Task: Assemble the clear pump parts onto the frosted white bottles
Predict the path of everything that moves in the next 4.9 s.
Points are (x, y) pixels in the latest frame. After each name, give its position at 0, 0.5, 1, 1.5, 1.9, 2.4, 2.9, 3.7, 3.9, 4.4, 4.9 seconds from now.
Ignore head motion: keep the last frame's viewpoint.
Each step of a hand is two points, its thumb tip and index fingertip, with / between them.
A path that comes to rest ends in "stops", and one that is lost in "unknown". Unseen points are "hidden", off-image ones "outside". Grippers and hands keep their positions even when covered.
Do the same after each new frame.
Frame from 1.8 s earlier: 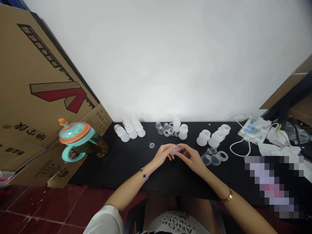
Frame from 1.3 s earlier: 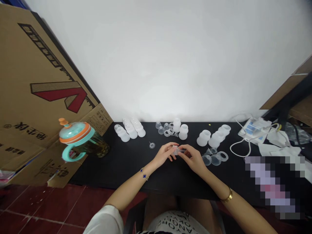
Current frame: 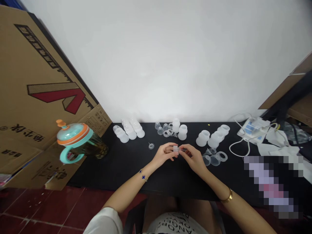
left hand: (178, 154)/(178, 146) (179, 155)/(179, 147) (178, 154)/(179, 148) (177, 151)/(178, 146) (175, 147)/(175, 144) (178, 153)/(175, 146) (175, 149)/(175, 146) (178, 153)/(179, 152) (178, 154)/(179, 152) (176, 146)/(177, 149) (178, 154)/(179, 151)

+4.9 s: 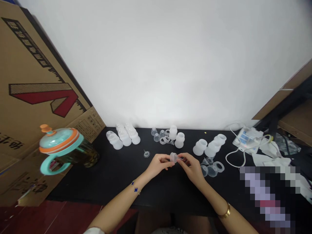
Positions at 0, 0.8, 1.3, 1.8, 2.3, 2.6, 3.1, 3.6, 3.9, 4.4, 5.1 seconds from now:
left hand: (175, 164)/(176, 161) (172, 156)/(174, 159) (175, 162)/(175, 162) (174, 161)/(175, 162) (171, 156)/(171, 163) (171, 156)/(171, 164) (172, 156)/(172, 163) (171, 155)/(172, 161) (172, 158)/(172, 156) (173, 164)/(173, 164) (173, 164)/(173, 164)

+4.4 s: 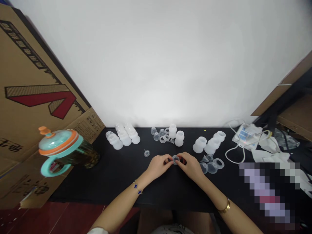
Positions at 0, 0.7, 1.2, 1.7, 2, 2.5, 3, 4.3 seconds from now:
frosted white bottle: (199, 145) (199, 145) (200, 145) (199, 145) (197, 146) (191, 147) (174, 147) (165, 151)
left hand: (173, 162)/(174, 162) (173, 162)/(173, 163) (173, 161)/(173, 163) (171, 158)/(172, 161) (171, 157)/(171, 160) (170, 155)/(170, 157) (171, 156)/(163, 141) (168, 153)/(165, 146)
right hand: (177, 160)/(177, 158) (179, 159)/(176, 155) (202, 143)/(201, 138) (201, 143)/(200, 140) (200, 143)/(199, 141) (200, 147)/(200, 146) (187, 155)/(185, 154) (177, 158)/(175, 157)

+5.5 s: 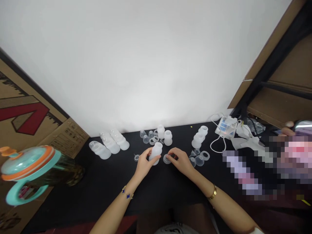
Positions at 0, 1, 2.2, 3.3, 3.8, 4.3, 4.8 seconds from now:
clear collar ring with silicone nipple: (167, 159) (167, 155) stops
frosted white bottle: (156, 153) (156, 154) (162, 160) stops
left hand: (159, 155)/(157, 149) (160, 158)/(158, 150) (164, 165)/(165, 152) stops
right hand: (167, 155)/(168, 156) (170, 152)/(170, 153) (174, 149)/(172, 147) (173, 150)/(172, 149) stops

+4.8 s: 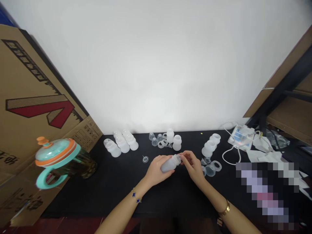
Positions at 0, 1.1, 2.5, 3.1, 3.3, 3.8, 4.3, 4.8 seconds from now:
right hand: (182, 156)/(181, 156) (182, 156)/(182, 158) (181, 157)/(177, 154) (179, 157)/(177, 155) (179, 157)/(177, 156) (179, 157)/(179, 158) (179, 156)/(181, 162) (179, 155)/(184, 166)

